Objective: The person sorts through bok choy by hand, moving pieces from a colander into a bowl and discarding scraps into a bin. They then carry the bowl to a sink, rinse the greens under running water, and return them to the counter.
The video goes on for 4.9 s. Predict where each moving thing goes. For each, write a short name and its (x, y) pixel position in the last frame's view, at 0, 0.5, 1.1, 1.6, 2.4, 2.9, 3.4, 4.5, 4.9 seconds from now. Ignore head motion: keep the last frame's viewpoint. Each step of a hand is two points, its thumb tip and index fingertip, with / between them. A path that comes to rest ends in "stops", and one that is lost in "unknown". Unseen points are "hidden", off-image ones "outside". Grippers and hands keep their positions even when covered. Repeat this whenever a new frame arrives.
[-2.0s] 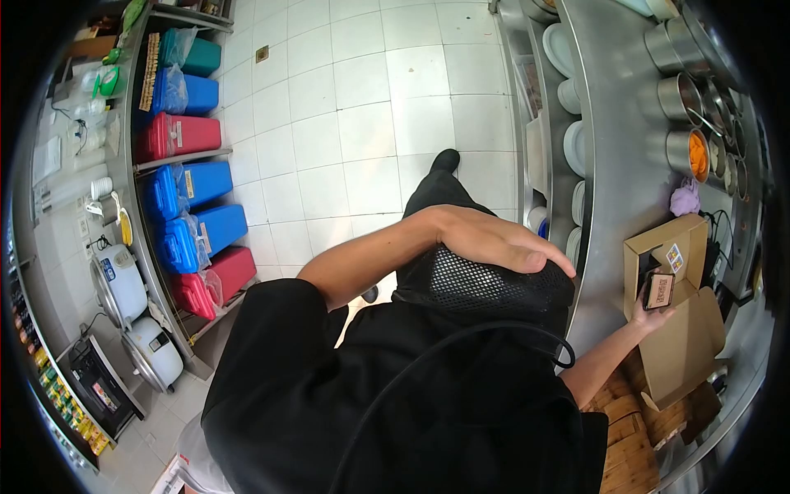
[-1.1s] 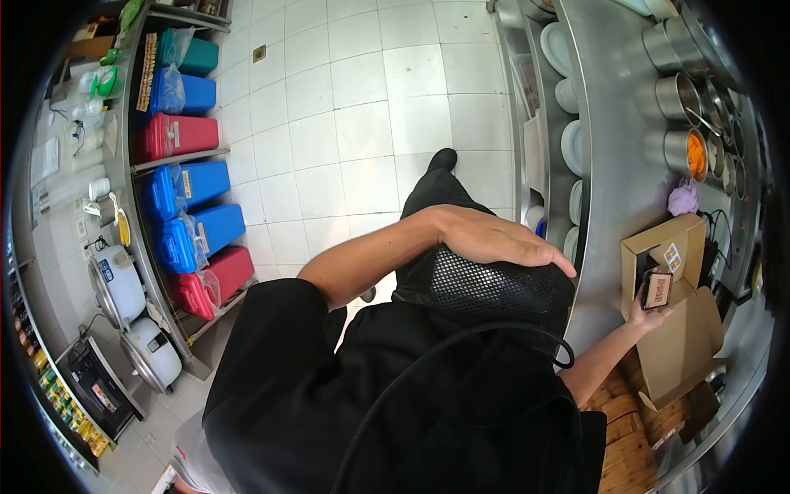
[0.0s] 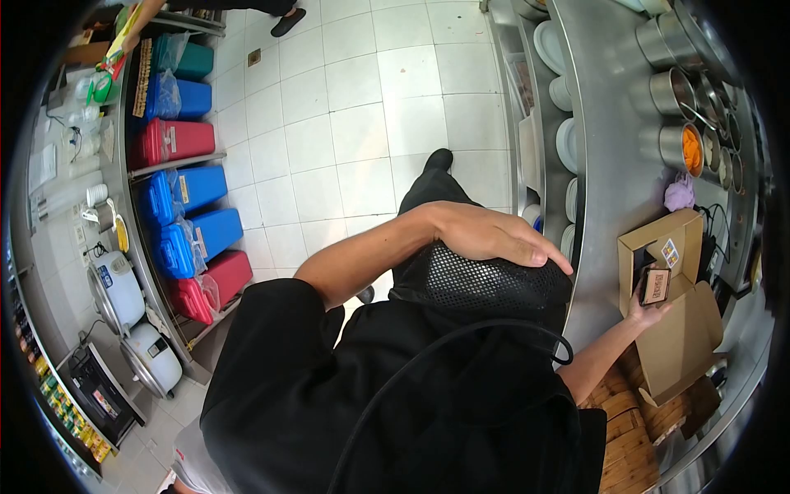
right hand: (672, 304)/(663, 273) (674, 304)/(663, 273) (674, 303)/(663, 274) (674, 304)/(664, 275) (676, 296)/(672, 273) (678, 286)/(668, 266) (681, 294)/(675, 300) (306, 414)/(309, 411) (321, 428)/(322, 426)

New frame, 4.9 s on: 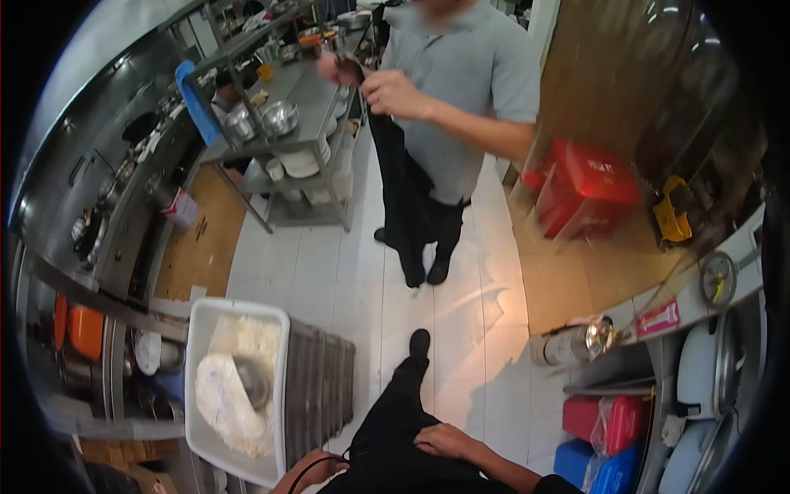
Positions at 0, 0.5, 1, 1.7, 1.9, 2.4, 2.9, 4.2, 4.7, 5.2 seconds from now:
left hand: (348, 463)/(339, 467) (445, 185)/(432, 198) (563, 138)/(555, 140) (489, 21)/(487, 25) (468, 96)/(468, 101) (421, 81)/(421, 86) (394, 45)/(392, 47) (375, 28)/(374, 30) (382, 31)/(381, 32) (389, 28)/(389, 29)
right hand: (420, 446)/(420, 444) (480, 292)/(474, 289) (545, 178)/(538, 174) (501, 107)/(494, 112) (481, 90)/(476, 93) (446, 58)/(445, 59) (401, 39)/(398, 42) (356, 22)/(353, 25) (326, 26)/(325, 25) (322, 24)/(320, 23)

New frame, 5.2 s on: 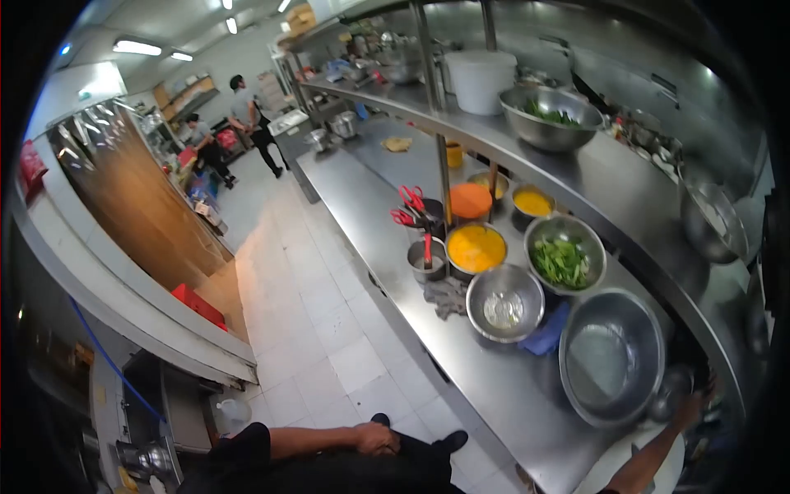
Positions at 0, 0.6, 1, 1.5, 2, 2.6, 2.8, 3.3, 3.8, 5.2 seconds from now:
small steel bowl: (670, 395) (507, 410) (473, 365) (490, 370) (497, 371) (497, 371) (497, 371) (493, 366) (489, 314) (498, 315)
medium steel strainer bowl: (505, 303) (505, 303) (505, 303) (539, 291) (568, 281) (595, 272) (593, 269) stops
steel colander of bok choy: (564, 254) (564, 254) (564, 254) (564, 254) (557, 252) (538, 233) stops
leafy bok choy stalk: hidden hidden hidden hidden hidden hidden hidden hidden (551, 213) (490, 290)
left hand: (390, 455)/(389, 452) (408, 417)/(430, 391) (438, 383)/(444, 364) (456, 361)/(464, 339) (531, 265)/(529, 279) (528, 251)/(532, 272) (530, 281)/(525, 295) (474, 339)/(469, 341) (464, 317)/(459, 326) (491, 283)/(495, 272)
right hand: (687, 394)/(693, 392) (544, 420)/(547, 420) (518, 335)/(524, 343) (562, 314)/(565, 312) (656, 252)/(662, 244) (614, 240)/(616, 231) (599, 231)/(598, 220) (535, 226)/(533, 219) (570, 209)/(565, 205) (499, 268)/(497, 270)

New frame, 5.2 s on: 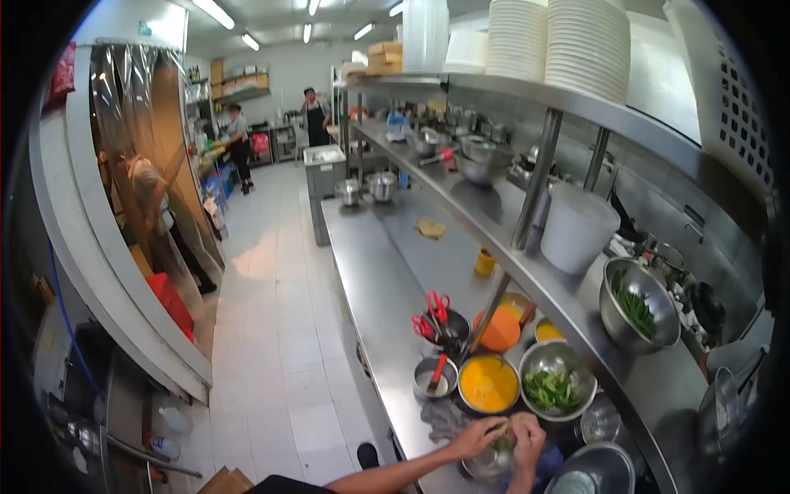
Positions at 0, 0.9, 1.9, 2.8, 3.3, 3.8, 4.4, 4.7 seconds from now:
leafy bok choy stalk: (500, 440) (509, 458) (508, 444) hidden hidden hidden hidden hidden
bok choy piece: hidden hidden hidden hidden hidden (588, 395) (581, 358) (583, 368)
left hand: (503, 433)/(508, 420) (522, 446)/(528, 437) (475, 442)/(486, 424) (457, 450)/(461, 447) (471, 454)/(478, 450) (476, 435)/(481, 434) (572, 356)/(574, 351) (565, 361)/(568, 358)

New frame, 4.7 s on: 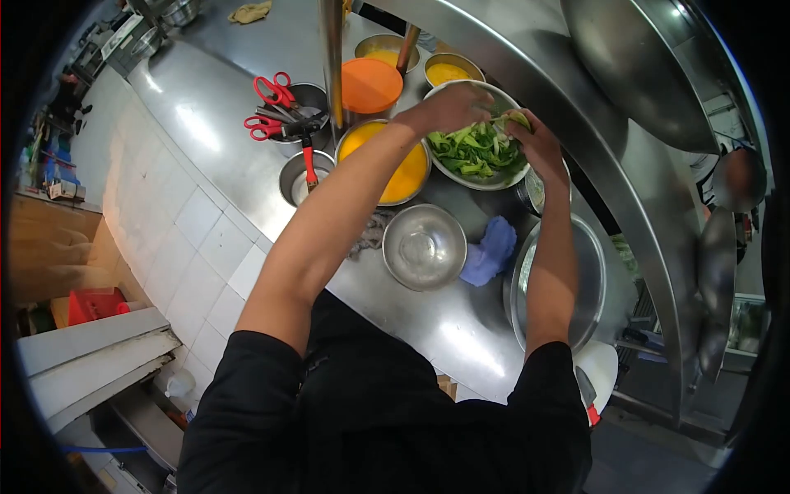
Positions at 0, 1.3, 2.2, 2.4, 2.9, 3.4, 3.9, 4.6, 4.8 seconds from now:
small steel bowl: (425, 247) (396, 293) (389, 371) (425, 394) (514, 359) stops
steel colander of bok choy: (476, 137) (483, 164) (433, 255) (429, 257) (432, 277) stops
handful of bok choy: hidden hidden hidden hidden hidden hidden (462, 273) (459, 281) (462, 293)
left hand: (486, 114)/(490, 108) (355, 287)/(349, 290) (349, 351)/(347, 353) (390, 375)/(386, 378) (453, 406)/(457, 402) (415, 390)/(417, 389) (452, 277)/(463, 258) (436, 284)/(447, 263) (453, 309)/(459, 287)
right hand: (516, 125)/(515, 118) (512, 142)/(501, 128) (466, 225)/(472, 209) (489, 247)/(499, 236) (519, 334)/(533, 321) (442, 262)/(438, 248) (477, 288)/(480, 263) (475, 277)/(473, 266) (480, 279)/(474, 260)

